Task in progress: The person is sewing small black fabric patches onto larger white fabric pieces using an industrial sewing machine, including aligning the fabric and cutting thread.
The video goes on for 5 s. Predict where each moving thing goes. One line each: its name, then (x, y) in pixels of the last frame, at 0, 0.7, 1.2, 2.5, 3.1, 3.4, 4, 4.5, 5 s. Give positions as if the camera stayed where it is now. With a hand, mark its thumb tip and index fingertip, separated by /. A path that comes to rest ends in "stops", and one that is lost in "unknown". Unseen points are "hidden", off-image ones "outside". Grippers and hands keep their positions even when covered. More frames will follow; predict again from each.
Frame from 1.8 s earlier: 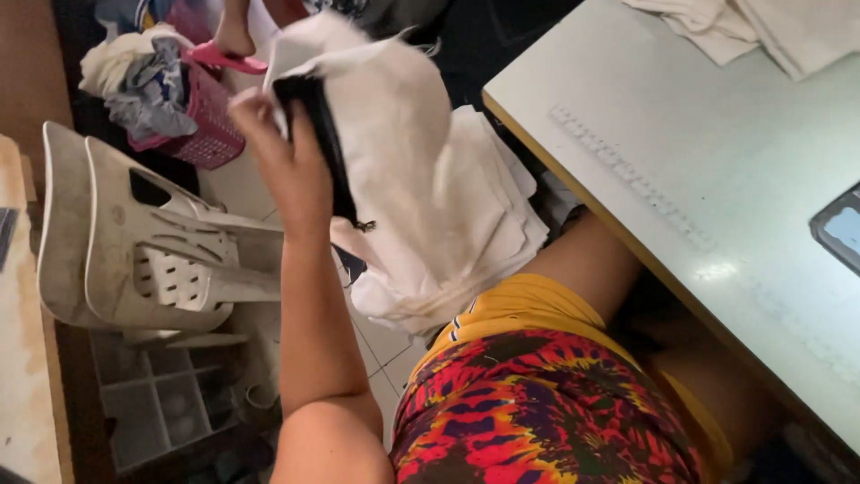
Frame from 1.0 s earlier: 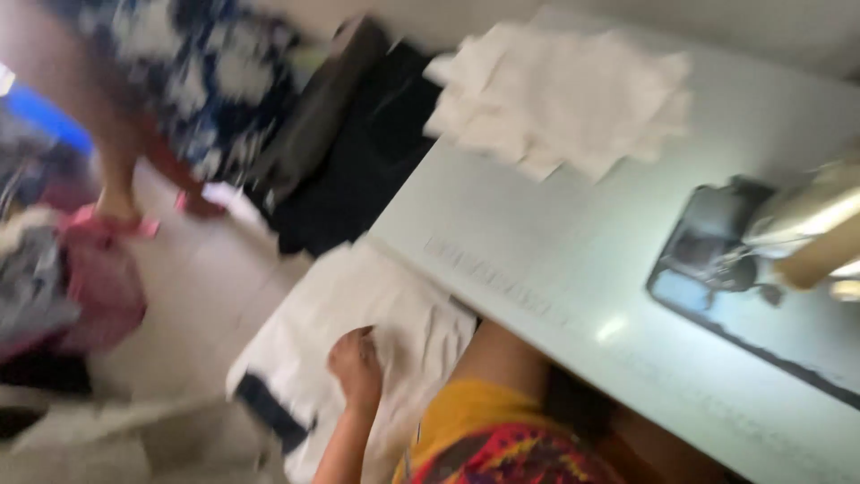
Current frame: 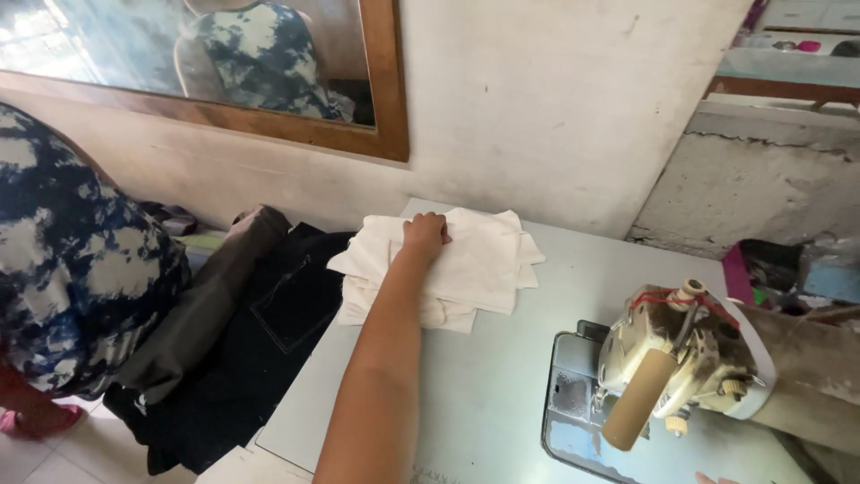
white fabric piece: (457, 258) (465, 475) outside outside outside outside stops
black fabric patch: hidden hidden hidden outside outside outside outside (559, 468) (562, 463)
left hand: (443, 234)/(442, 232) (456, 477)/(484, 442) outside outside/(603, 468) outside (608, 469)/(601, 456) (489, 453)/(480, 416) (498, 456)/(472, 420) (498, 450)/(476, 419)

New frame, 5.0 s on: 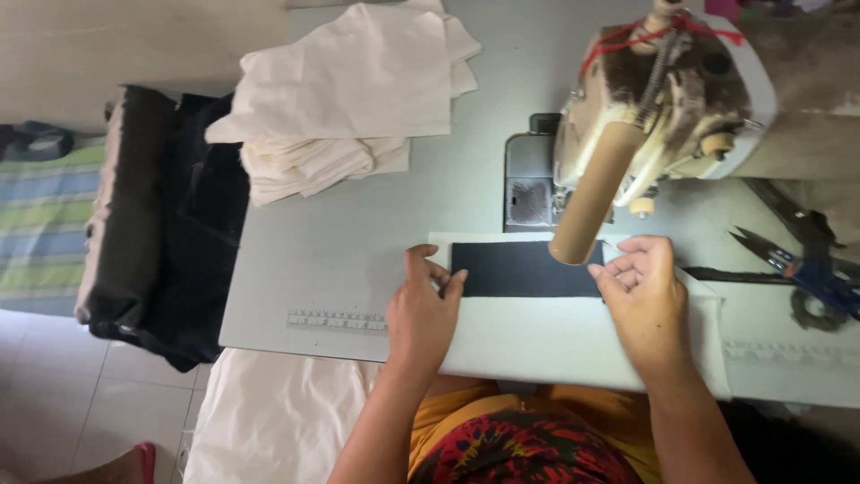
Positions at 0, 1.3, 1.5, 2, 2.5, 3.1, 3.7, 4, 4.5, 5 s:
white fabric piece: (558, 329) (569, 329) (559, 323) (555, 311) (537, 302) (537, 307) (601, 302) (700, 293) (706, 281) (705, 279)
black fabric patch: (527, 269) (528, 259) (501, 249) (490, 228) (478, 217) (475, 192) (469, 204) (528, 280) (536, 278) (530, 255)
left hand: (461, 276)/(433, 254) (551, 283)/(548, 258) (560, 303)/(569, 262) (545, 274)/(548, 239) (549, 256)/(558, 218) (549, 232)/(551, 200) (546, 242)/(546, 205) (554, 275)/(563, 231) (548, 267)/(553, 237) (540, 308)/(559, 275)
right hand: (599, 270)/(623, 253) (597, 266)/(595, 260) (618, 276)/(581, 259) (615, 254)/(573, 240) (607, 346)/(586, 328) (552, 411)/(550, 398) (737, 371)/(748, 341) (670, 325)/(689, 275) (612, 338)/(592, 311) (609, 345)/(563, 323)

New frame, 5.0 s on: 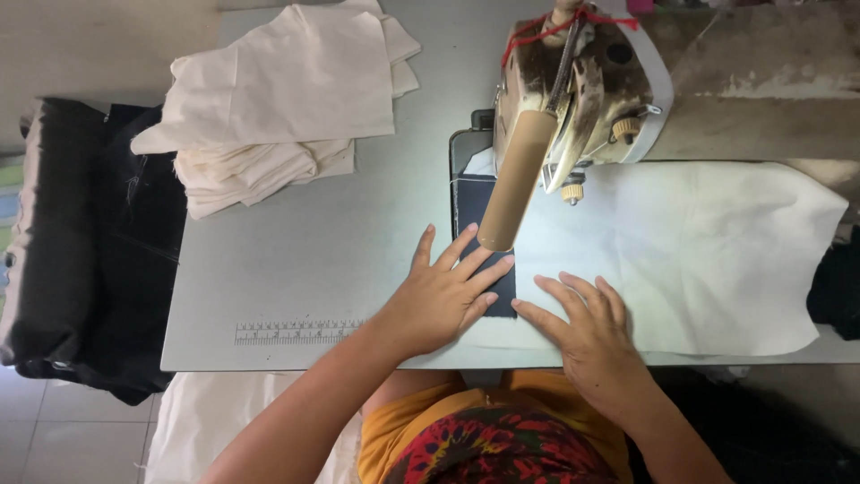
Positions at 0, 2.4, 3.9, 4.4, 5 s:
white fabric piece: (645, 255) (436, 103) (428, 75) stops
black fabric patch: (486, 246) (433, 211) (437, 178) stops
white fabric piece: (279, 83) (279, 83) (276, 101) (277, 90) (286, 206)
left hand: (493, 294)/(509, 262) (462, 233)/(500, 226) (312, 49)/(299, 39) (304, 54)/(290, 47) (267, 241)/(289, 242)
right hand: (561, 325)/(517, 308) (742, 238)/(733, 229) unknown

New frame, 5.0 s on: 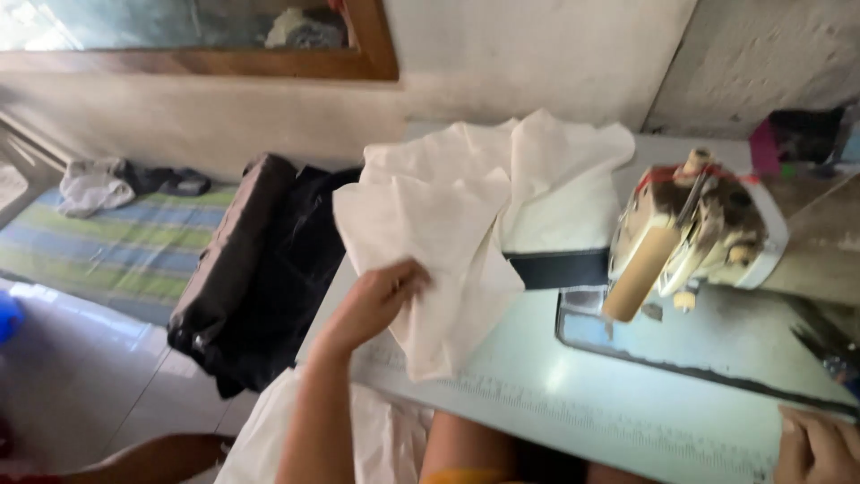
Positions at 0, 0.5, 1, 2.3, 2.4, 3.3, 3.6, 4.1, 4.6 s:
white fabric piece: (430, 262) (541, 383) (538, 395) (560, 382) stops
black fabric patch: hidden hidden hidden outside outside (639, 412) (592, 336) (593, 333) (572, 351)
left hand: (411, 283)/(424, 289) (546, 438)/(557, 398) (573, 418)/(582, 372) (619, 354)/(607, 352) (626, 357)/(613, 357) (644, 410)/(650, 385) (560, 310)/(560, 281) (547, 315)/(538, 288) (526, 343)/(519, 313)
right hand: (789, 416)/(785, 411) (608, 432)/(603, 394) (588, 424)/(601, 377) outside outside (636, 383)/(684, 370) (638, 388)/(647, 375) (643, 364)/(662, 352) (638, 371)/(629, 364)

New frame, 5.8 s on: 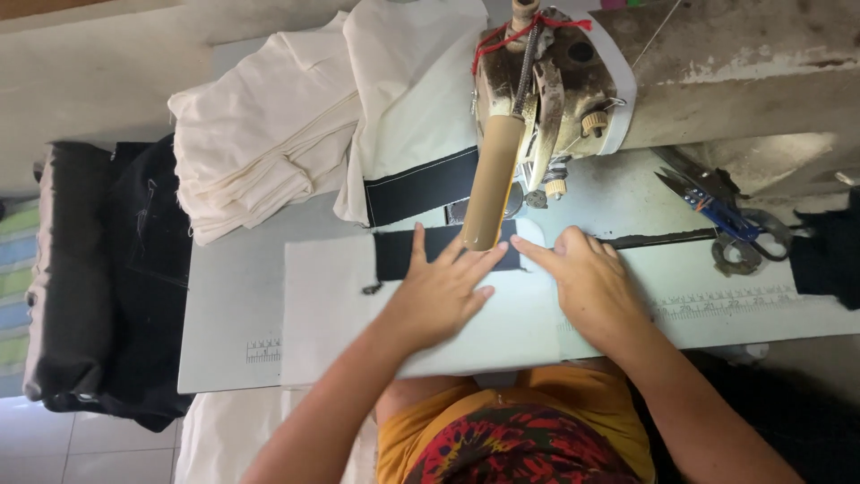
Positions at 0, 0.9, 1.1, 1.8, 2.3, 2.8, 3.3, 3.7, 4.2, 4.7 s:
white fabric piece: (423, 316) (411, 305) (412, 300) (422, 297) (425, 298) (428, 309) (654, 261) (632, 255) (627, 254) (626, 258)
black fabric patch: (446, 250) (439, 225) (436, 217) (433, 194) (433, 189) (434, 192) (493, 271) (491, 269) (482, 260) (478, 225)
left hand: (492, 286)/(505, 248) (483, 263)/(493, 230) (479, 256)/(491, 221) (480, 223)/(490, 187) (471, 226)/(484, 192) (479, 224)/(489, 181) (487, 267)/(486, 249) (484, 267)/(492, 236) (492, 307)/(506, 269) (454, 275)/(495, 266)
right hand: (554, 263)/(523, 250) (563, 235)/(523, 214) (572, 260)/(547, 246) (488, 402)/(502, 362) (476, 442)/(482, 405) (474, 408)/(462, 386) (592, 312)/(570, 292) (546, 323)/(523, 300) (548, 343)/(518, 320) (591, 296)/(514, 271)

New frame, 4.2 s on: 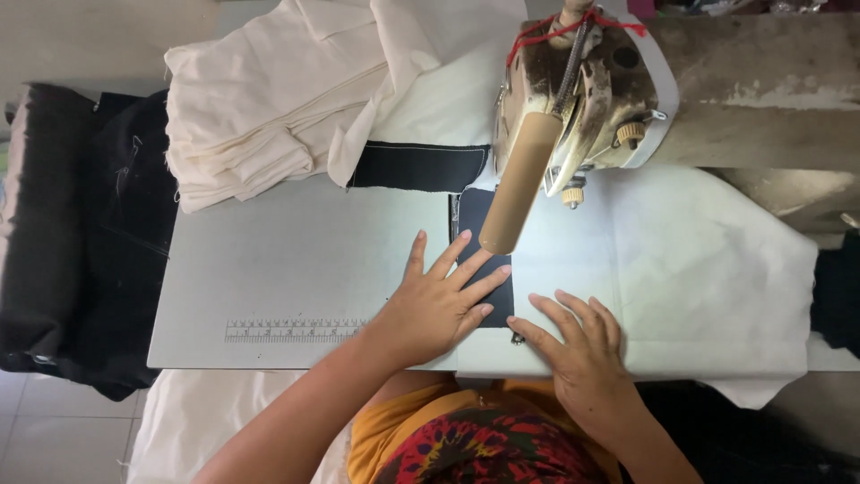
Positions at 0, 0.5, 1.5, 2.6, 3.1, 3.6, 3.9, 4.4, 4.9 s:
white fabric piece: (437, 81) (437, 81) (437, 81) (437, 81) (437, 81) (437, 81) (339, 173) (274, 158) (269, 193)
black fabric patch: (419, 167) (419, 167) (419, 167) (419, 167) (419, 167) (419, 167) (360, 295) (196, 290) (189, 297)
white fabric piece: (638, 269) (635, 275) (601, 230) (461, 130) (463, 116) (444, 109) (441, 139) (428, 204) (441, 367)
black fabric patch: (485, 259) (483, 224) hidden (450, 213) (456, 184) (462, 179) (465, 198) (348, 262) (282, 336)
blue-handled thread snips: hidden hidden hidden (704, 228) (702, 236) (614, 265) (527, 230) (538, 253) (297, 271)
left hand: (491, 308)/(508, 271) (454, 271)/(497, 267) (466, 195)/(464, 203) (458, 247)/(483, 244) (468, 215)/(494, 210) (470, 213)/(473, 157) (477, 206)/(454, 209) (366, 237)/(361, 228) (382, 312)/(369, 319)
right hand: (541, 349)/(514, 324) (588, 306)/(514, 273) (713, 248)/(683, 242) (725, 268)/(727, 243) (743, 269)/(734, 264) (620, 285)/(618, 270) (526, 243)/(550, 250) (537, 270)/(559, 279) (275, 308)/(298, 271)

